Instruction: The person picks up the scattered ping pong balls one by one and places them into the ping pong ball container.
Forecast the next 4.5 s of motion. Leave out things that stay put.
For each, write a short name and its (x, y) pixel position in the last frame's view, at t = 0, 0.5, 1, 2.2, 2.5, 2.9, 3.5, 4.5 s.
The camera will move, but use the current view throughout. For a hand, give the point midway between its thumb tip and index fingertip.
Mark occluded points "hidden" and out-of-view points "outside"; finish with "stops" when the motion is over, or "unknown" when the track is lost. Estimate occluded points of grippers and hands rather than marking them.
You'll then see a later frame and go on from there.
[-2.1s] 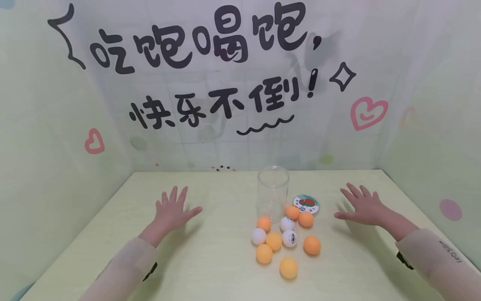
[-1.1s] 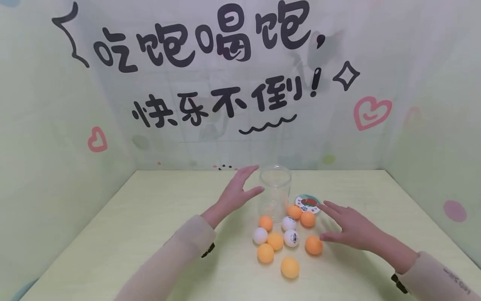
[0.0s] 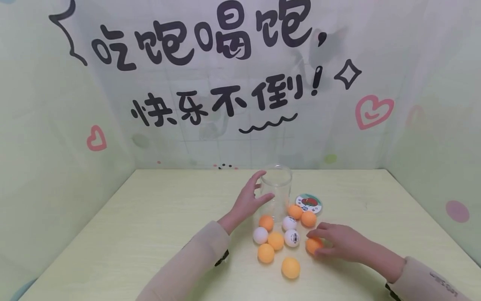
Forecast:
orange ping pong ball: (314, 246) (314, 245) (314, 244) (313, 185) (304, 173) (290, 171) (287, 173) (278, 211)
right hand: (303, 247) (303, 246) (302, 245) (302, 188) (293, 176) (279, 173) (275, 176) (294, 190)

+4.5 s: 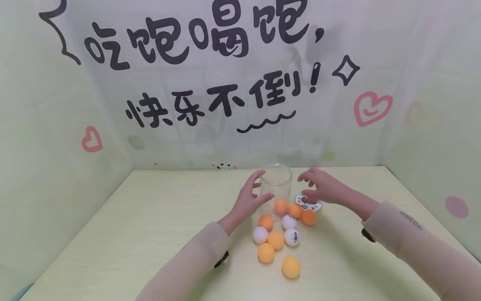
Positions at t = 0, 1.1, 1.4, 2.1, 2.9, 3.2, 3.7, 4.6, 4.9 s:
orange ping pong ball: (310, 217) (311, 219) (311, 219) (311, 197) (295, 166) (286, 171) (279, 189) (274, 201) (274, 201)
right hand: (293, 189) (301, 221) (301, 220) (301, 198) (284, 168) (275, 172) (271, 175) (291, 191) (289, 204)

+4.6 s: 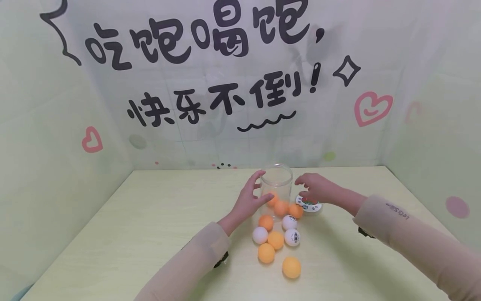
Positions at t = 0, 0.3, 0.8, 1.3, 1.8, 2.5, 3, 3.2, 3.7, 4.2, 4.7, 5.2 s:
orange ping pong ball: (295, 212) (295, 212) (295, 210) (296, 210) (297, 210) (301, 200) (305, 188) (306, 183) (308, 172) (301, 164) (288, 166) (280, 180)
right hand: (291, 190) (289, 203) (288, 211) (287, 212) (288, 210) (292, 201) (295, 192) (297, 186) (299, 175) (292, 166) (279, 167) (273, 173)

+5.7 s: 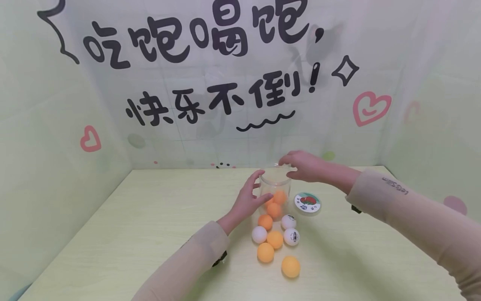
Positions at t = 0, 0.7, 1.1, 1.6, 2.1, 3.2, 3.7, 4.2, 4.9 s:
yellow-orange ping pong ball: (291, 267) (291, 267) (291, 267) (291, 267) (290, 265) (289, 267) (289, 262) (288, 247) (286, 209)
right hand: (276, 172) (291, 188) (290, 203) (280, 240) (280, 265) (281, 271) (282, 266) (281, 251) (278, 213)

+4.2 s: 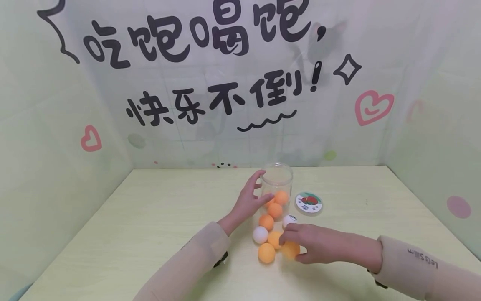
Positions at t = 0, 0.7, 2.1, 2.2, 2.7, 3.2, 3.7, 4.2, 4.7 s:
yellow-orange ping pong ball: (290, 248) (288, 210) (281, 171) (280, 171) (269, 200) stops
right hand: (283, 253) (280, 214) (271, 172) (271, 172) (276, 172) (290, 184) (290, 208) (285, 230) (284, 240)

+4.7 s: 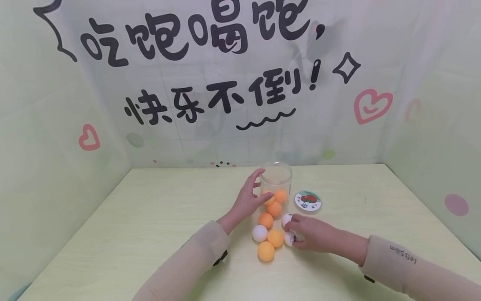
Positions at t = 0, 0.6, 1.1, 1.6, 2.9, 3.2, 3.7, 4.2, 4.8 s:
white ping pong ball with logo: (291, 237) (294, 245) (295, 237) (297, 213) (285, 166) (282, 165) (274, 184) stops
right hand: (283, 238) (284, 247) (286, 239) (287, 215) (275, 168) (272, 166) (269, 166) (275, 163) (291, 186)

